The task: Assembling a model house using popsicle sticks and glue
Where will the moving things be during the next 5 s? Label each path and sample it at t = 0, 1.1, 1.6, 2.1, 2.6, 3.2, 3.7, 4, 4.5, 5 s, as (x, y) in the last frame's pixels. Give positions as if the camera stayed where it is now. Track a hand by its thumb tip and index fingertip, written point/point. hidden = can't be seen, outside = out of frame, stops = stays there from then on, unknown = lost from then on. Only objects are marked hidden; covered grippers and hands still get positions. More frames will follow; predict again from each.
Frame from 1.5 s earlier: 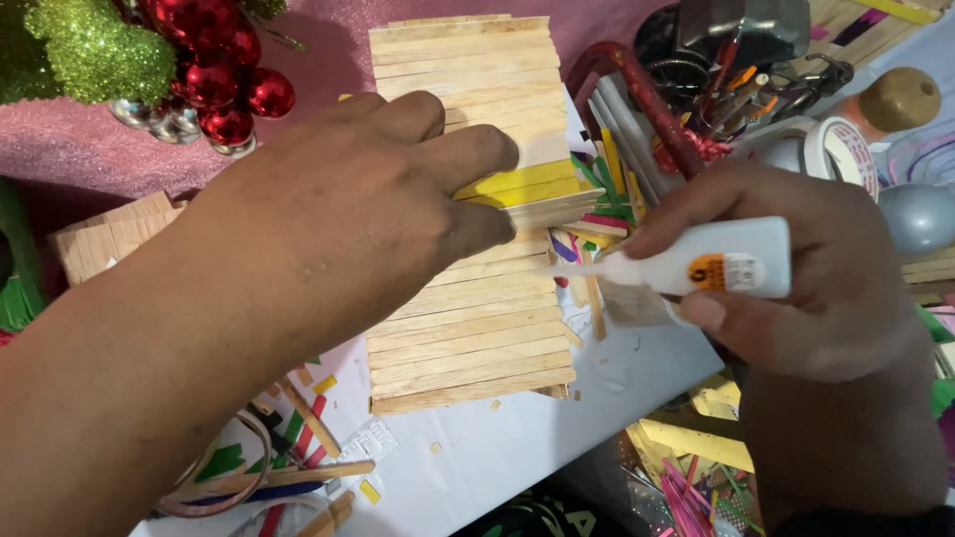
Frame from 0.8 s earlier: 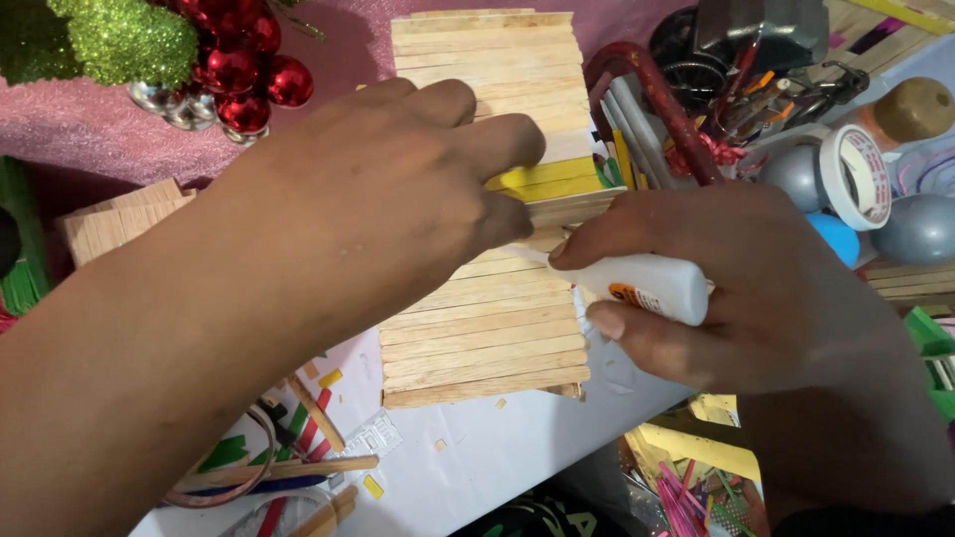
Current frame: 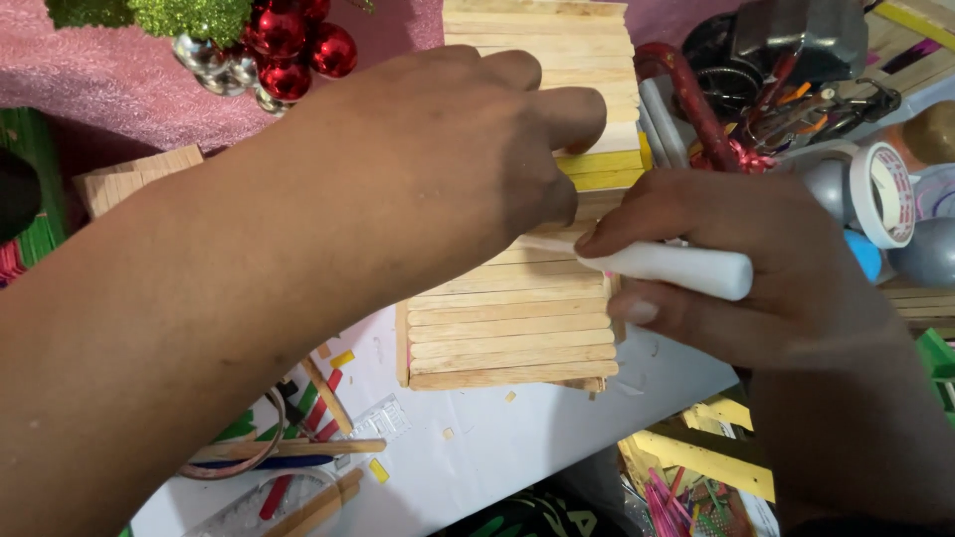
white glue bottle with long nozzle: (671, 265) (675, 265) (700, 271) (720, 279) (721, 261) (725, 268) (754, 272) (773, 268) (787, 275) (771, 262)
left hand: (501, 208)/(506, 224) (507, 214)/(554, 228) (500, 216)/(554, 226) (497, 211)/(538, 228) (493, 213)/(554, 228) (490, 212)/(538, 229) (495, 212)/(515, 222) (489, 207)/(523, 226) (486, 211)/(541, 223) (480, 206)/(547, 221)
right hand: (618, 303)/(594, 255) (614, 287)/(584, 246) (626, 290)/(609, 249) (656, 294)/(629, 251) (641, 279)/(619, 251) (645, 287)/(636, 250) (676, 284)/(655, 238) (692, 273)/(672, 233) (695, 293)/(675, 243) (692, 274)/(671, 238)

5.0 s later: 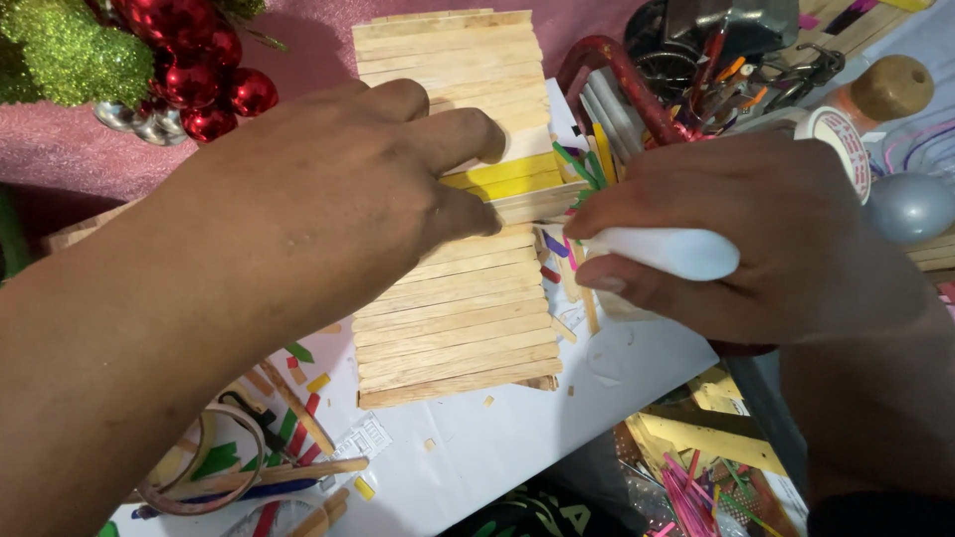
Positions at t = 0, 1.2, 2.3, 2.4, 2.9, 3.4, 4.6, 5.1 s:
white glue bottle with long nozzle: (666, 251) (587, 306) (549, 294) (557, 294) (548, 296) (600, 284) (664, 276) (728, 260)
left hand: (407, 224)/(478, 229) (444, 238)/(469, 237) (425, 225)/(433, 243) (428, 228)/(434, 247) (406, 224)/(437, 238) (420, 219)/(454, 240) (422, 228)/(459, 235) (407, 221)/(436, 241)
right hand: (591, 271)/(577, 236) (513, 337)/(495, 291) (491, 317)/(468, 271) (498, 321)/(476, 274) (483, 324)/(466, 279) (540, 306)/(520, 260) (605, 289)/(578, 248) (666, 288)/(638, 226)

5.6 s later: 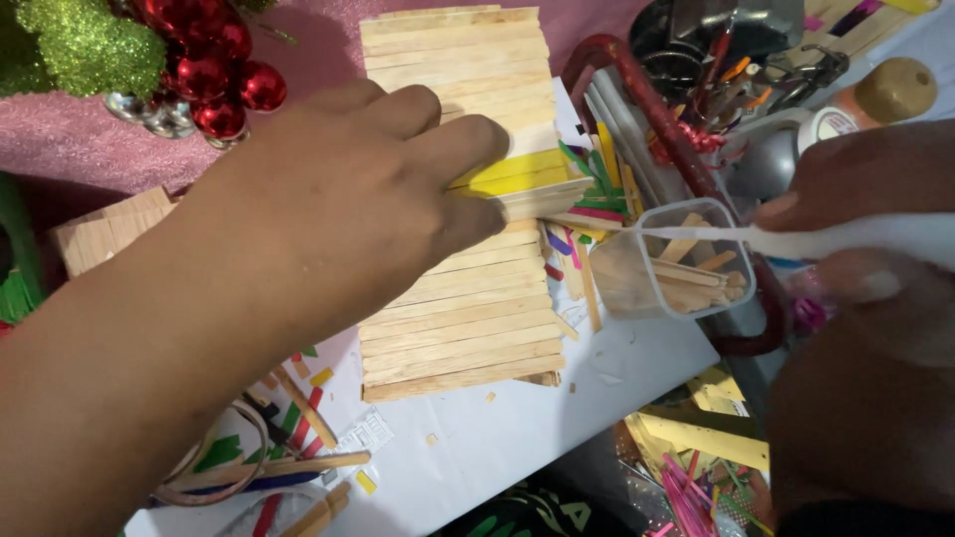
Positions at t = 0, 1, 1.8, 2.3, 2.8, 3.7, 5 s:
white glue bottle with long nozzle: (873, 242) (928, 187) (885, 67) outside outside outside (849, 125)
popsicle stick model house: (458, 209) (467, 210) (455, 208) (441, 209) (441, 209) (453, 230) (431, 247)
left hand: (429, 221)/(444, 223) (451, 223)/(483, 198) (445, 236)/(443, 154) (411, 239)/(397, 178) (310, 271)/(298, 255) (402, 408)/(331, 304) (185, 315)/(206, 254)
right hand: (854, 238)/(786, 183) outside/(882, 150) (911, 43)/(830, 58) outside unknown

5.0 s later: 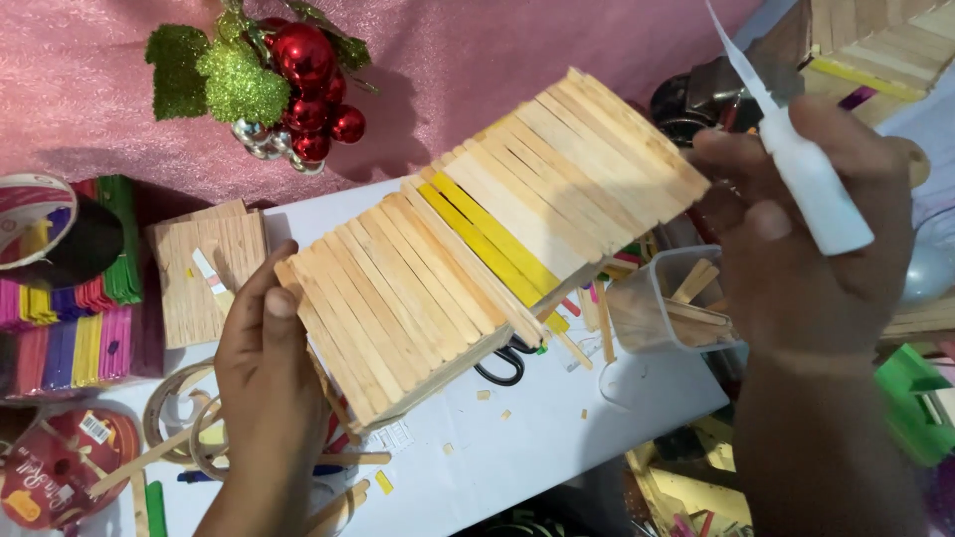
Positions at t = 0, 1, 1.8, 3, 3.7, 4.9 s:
white glue bottle with long nozzle: (813, 182) (854, 212) (847, 309) (861, 375) (774, 295) (653, 233)
popsicle stick model house: (480, 254) (520, 299) (507, 307) (481, 325) (480, 323) (470, 320)
left hand: (281, 292)/(291, 251) (306, 331)/(288, 270) (324, 228)/(348, 241) (438, 280)/(455, 275) stops
right hand: (767, 212)/(809, 123) (744, 322)/(837, 177) (802, 327)/(838, 254) (865, 411)/(801, 350) (777, 331)/(734, 258) (633, 255)/(596, 241)

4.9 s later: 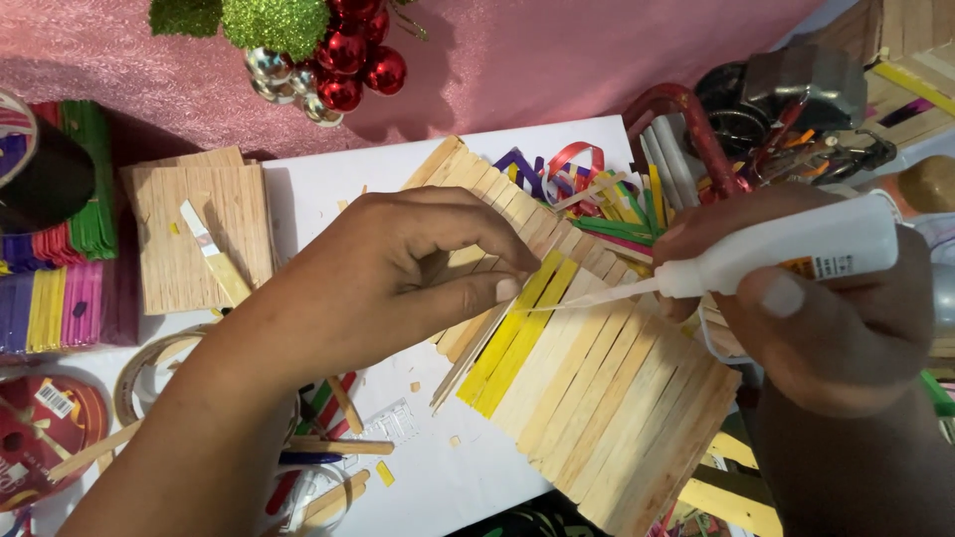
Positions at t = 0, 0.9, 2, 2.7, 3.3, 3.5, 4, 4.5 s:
white glue bottle with long nozzle: (783, 251) (792, 304) (791, 304) (793, 314) (802, 317) (792, 303) (840, 273) (843, 215)
right hand: (758, 275)/(698, 250) (752, 332)/(683, 284) (744, 333)/(684, 276) (754, 348)/(674, 288) (752, 344)/(668, 292) (743, 334)/(685, 280) (789, 302)/(716, 259) (804, 247)/(740, 194)

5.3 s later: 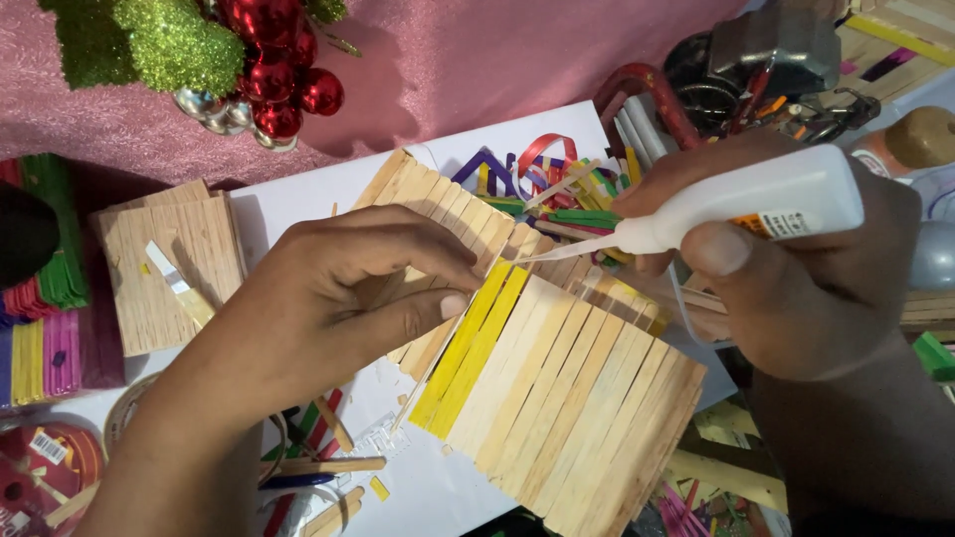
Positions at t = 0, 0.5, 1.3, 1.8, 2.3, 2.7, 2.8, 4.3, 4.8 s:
white glue bottle with long nozzle: (749, 203) (762, 201) (749, 203) (768, 204) (736, 217) (751, 197) (756, 198) (718, 334) (693, 348)
popsicle stick model house: (507, 340) (507, 341) (506, 345) (506, 344) (506, 344) (506, 344) (505, 344) (494, 352) (491, 351)
left hand: (457, 299)/(483, 289) (462, 302)/(479, 295) (456, 304)/(476, 297) (453, 304)/(472, 297) (455, 305)/(473, 300) (455, 302)/(473, 299) (454, 302)/(472, 298) (404, 384)/(463, 312) (404, 388)/(461, 307)
right hand: (700, 240)/(644, 199) (709, 229)/(651, 193) (703, 239)/(643, 196) (722, 237)/(667, 196) (695, 251)/(630, 210) (706, 232)/(644, 196) (707, 236)/(649, 197) (710, 379)/(624, 313) (651, 402)/(580, 332)

